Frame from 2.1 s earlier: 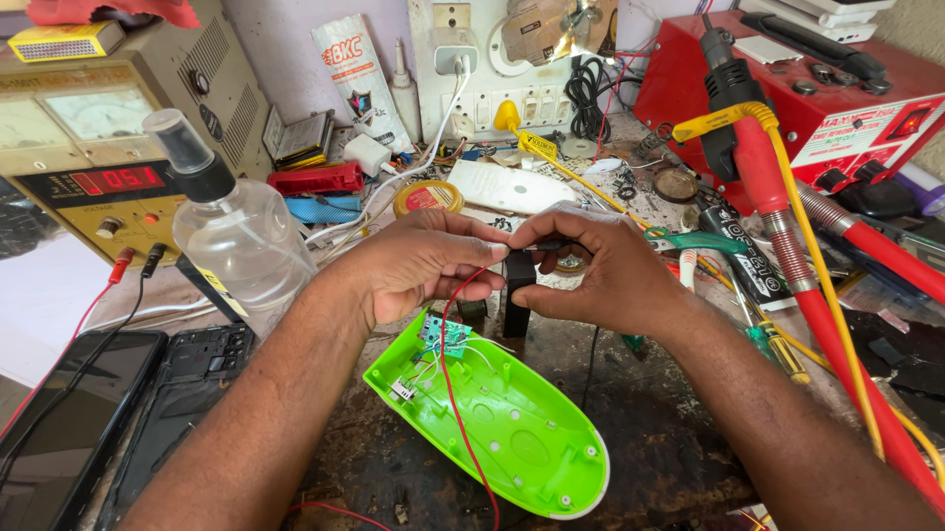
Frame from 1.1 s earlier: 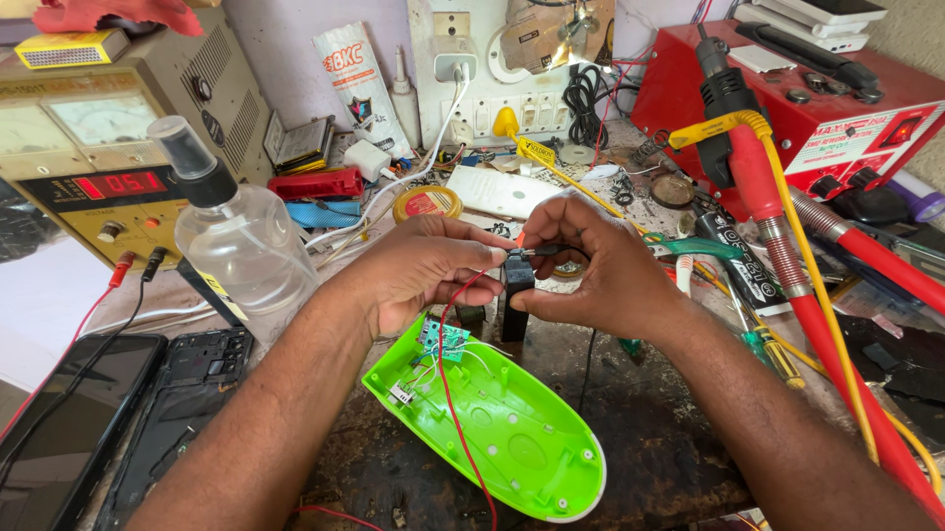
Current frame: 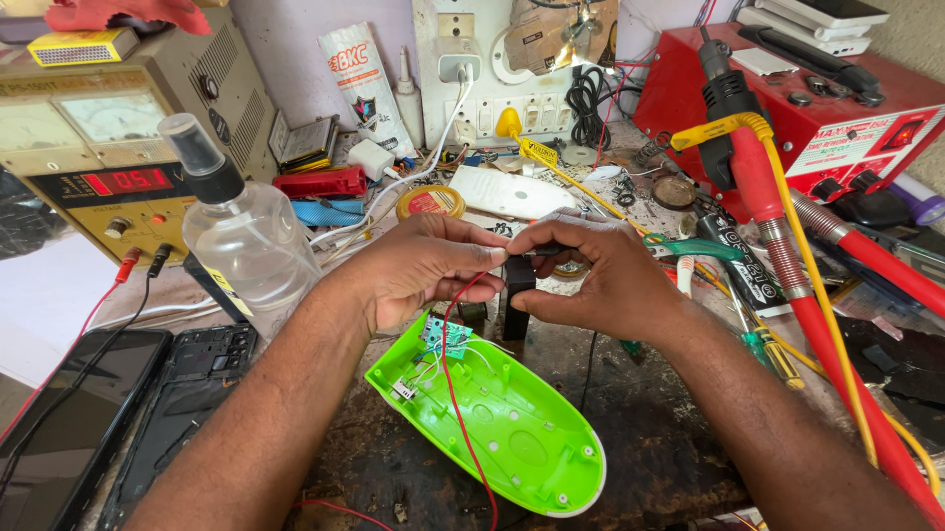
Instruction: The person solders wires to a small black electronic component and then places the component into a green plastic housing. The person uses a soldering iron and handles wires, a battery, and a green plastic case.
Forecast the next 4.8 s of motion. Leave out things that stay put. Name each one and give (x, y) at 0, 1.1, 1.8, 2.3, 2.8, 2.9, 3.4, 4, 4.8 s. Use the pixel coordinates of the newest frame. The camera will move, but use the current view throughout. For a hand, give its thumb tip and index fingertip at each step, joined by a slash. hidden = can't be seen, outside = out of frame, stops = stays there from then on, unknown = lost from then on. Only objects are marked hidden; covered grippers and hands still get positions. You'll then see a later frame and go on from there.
red power lead: (455, 406) (465, 408) (475, 395) stops
right hand: (524, 305)/(517, 250) (527, 307)/(543, 220) (534, 301)/(548, 219) (535, 303)/(546, 218) stops

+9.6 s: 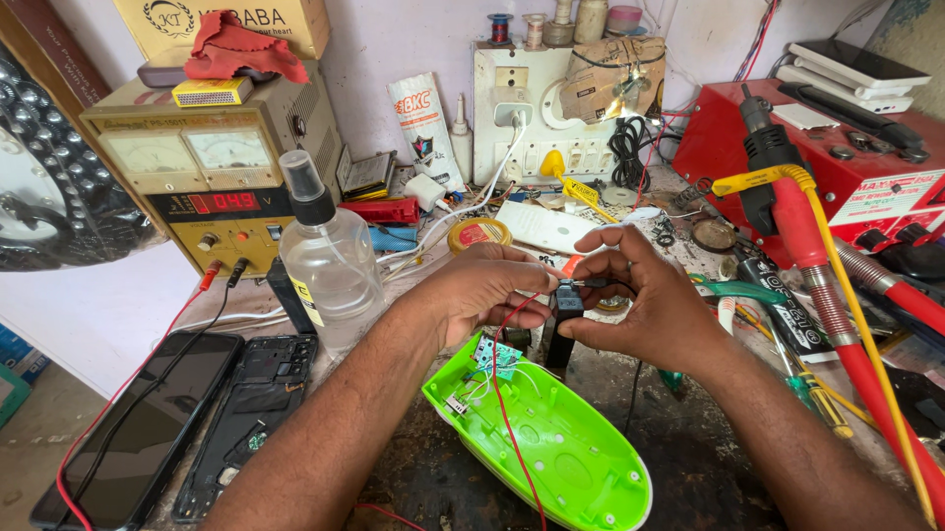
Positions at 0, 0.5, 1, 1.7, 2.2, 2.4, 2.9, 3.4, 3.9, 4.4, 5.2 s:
black power lead: (598, 282) (598, 281) (597, 282) (598, 282) (599, 280) (599, 282) (598, 281) (598, 282) (597, 283) (599, 279) (579, 323)
right hand: (569, 336)/(582, 250) (569, 335)/(583, 250) (570, 335)/(581, 249) (570, 336)/(580, 244) (606, 314)/(588, 262) (609, 299)/(591, 277) (605, 301)/(591, 278) (609, 299)/(594, 260) (609, 307)/(601, 281) (603, 297)/(596, 275) (571, 339)/(562, 245)

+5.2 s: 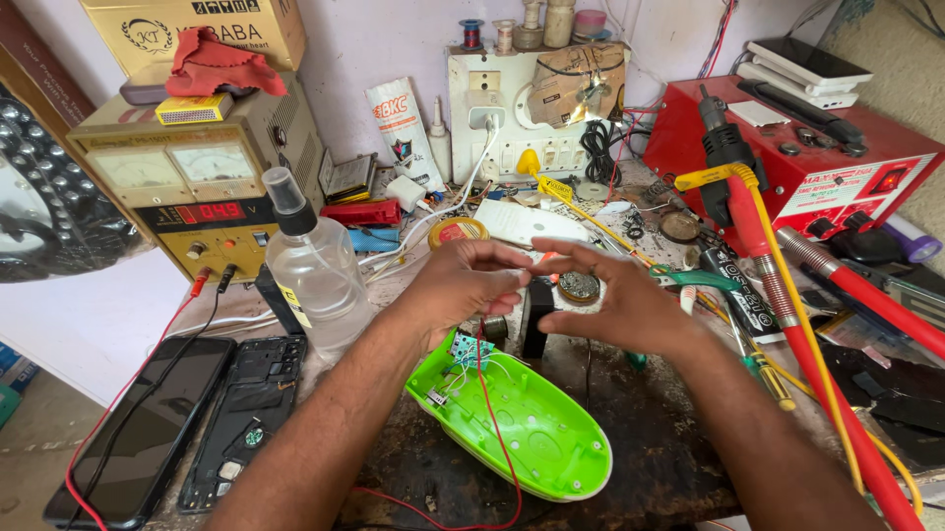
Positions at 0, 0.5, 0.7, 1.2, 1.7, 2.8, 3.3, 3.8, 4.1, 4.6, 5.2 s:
small black battery: (537, 316) (537, 316) (537, 316) (530, 317) (524, 313) (521, 298) (524, 304) (507, 281) (500, 276) stops
yellow soldering iron: (704, 176) (704, 176) (704, 176) (707, 178) (699, 217) (700, 232) (681, 237) (749, 228) (730, 242) (711, 244) (706, 243)
red power lead: (492, 413) (452, 462) (479, 448) stops
left hand: (523, 278)/(527, 264) (469, 313)/(476, 293) (499, 316)/(486, 277) (531, 343)/(533, 316) (528, 338)/(532, 305) (524, 331)/(534, 277) (528, 338)/(536, 284) (522, 307)/(523, 254) (516, 301)/(515, 248) stops
right hand: (548, 329)/(538, 241) (561, 298)/(556, 236) (629, 214)/(641, 222) (680, 177)/(718, 166) (719, 184)/(715, 198) (745, 190)/(735, 215) (713, 201)/(706, 215) (850, 208)/(808, 230) (843, 231)/(796, 241) (813, 233)/(779, 244) (800, 232)/(774, 242)

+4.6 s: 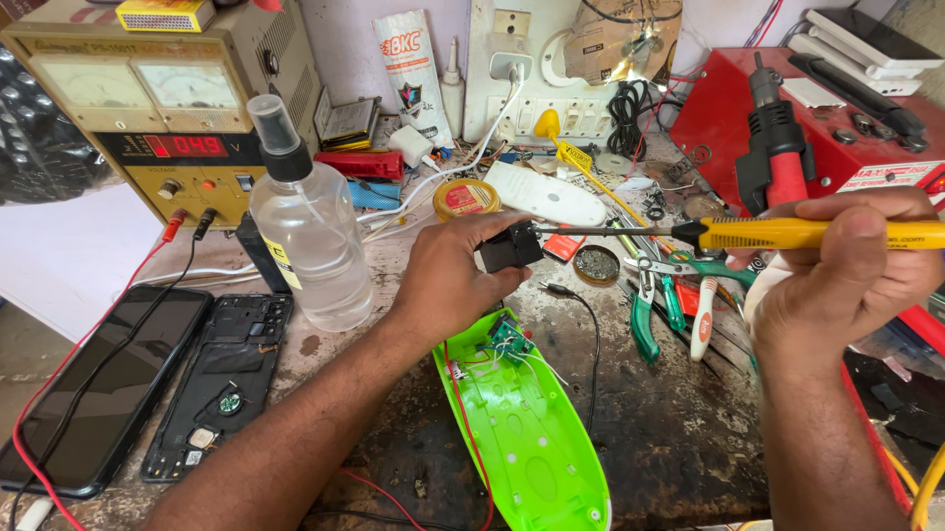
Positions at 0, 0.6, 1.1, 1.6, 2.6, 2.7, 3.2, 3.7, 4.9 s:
small black battery: (509, 248) (509, 248) (507, 247) (510, 248) (511, 247) (511, 247) (521, 243) (531, 266) (539, 285)
yellow soldering iron: (753, 235) (751, 234) (756, 233) (751, 232) (747, 231) (747, 231) (851, 312) outside (633, 213)
left hand: (523, 275)/(527, 216) (522, 275)/(525, 217) (518, 272)/(521, 215) (515, 276)/(524, 217) (517, 277)/(529, 217) (517, 277)/(529, 217) (531, 275)/(535, 214) (530, 300)/(546, 244) (539, 262)/(545, 240)
right hand: (866, 233)/(816, 240) (855, 230)/(813, 237) (870, 220)/(814, 239) (868, 224)/(808, 239) (857, 222)/(801, 239) (853, 226)/(799, 240) (902, 379)/(857, 372) outside (571, 295)/(613, 207)

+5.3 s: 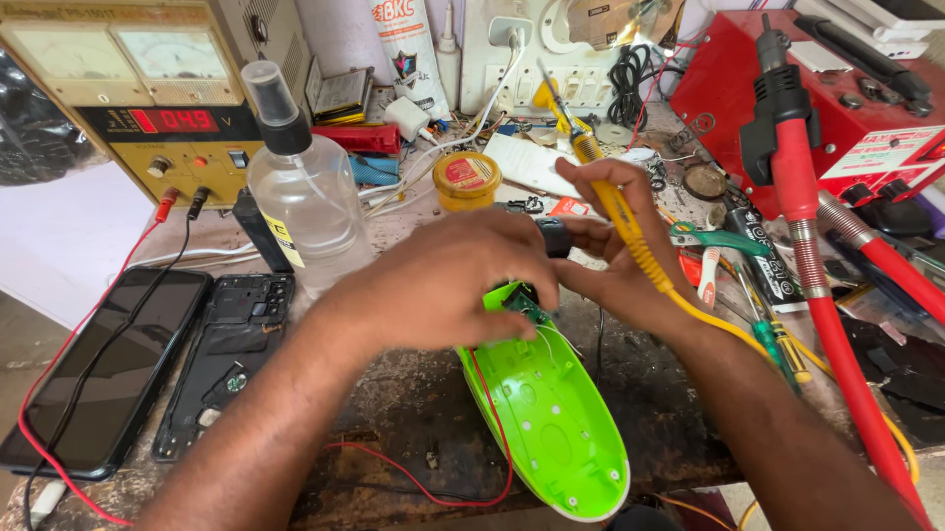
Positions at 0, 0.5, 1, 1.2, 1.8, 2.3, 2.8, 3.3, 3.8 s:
small black battery: (552, 240) (575, 280) (578, 284) (577, 284) (577, 289) (577, 289) (577, 289) (578, 281) (572, 287)
yellow soldering iron: (602, 184) (621, 200) (619, 202) (619, 203) (656, 189) (619, 194) (639, 191) (635, 190) (745, 185)
small circuit board with white wires: (527, 307) (526, 306) (516, 297) (520, 295) (509, 290) stops
left hand: (526, 335)/(543, 303) (528, 336)/(556, 305) (510, 293)/(558, 273) (512, 294)/(562, 279) (507, 281)/(546, 248) (512, 283)/(552, 243) (549, 275)/(548, 273) (553, 266)/(547, 259) (540, 266)/(541, 261)
right hand: (550, 274)/(584, 180) (593, 305)/(608, 193) (597, 302)/(599, 192) (593, 301)/(599, 191) (593, 295)/(641, 196) (571, 287)/(606, 221) (581, 286)/(627, 206) (584, 288)/(618, 192) (781, 152)/(753, 178)

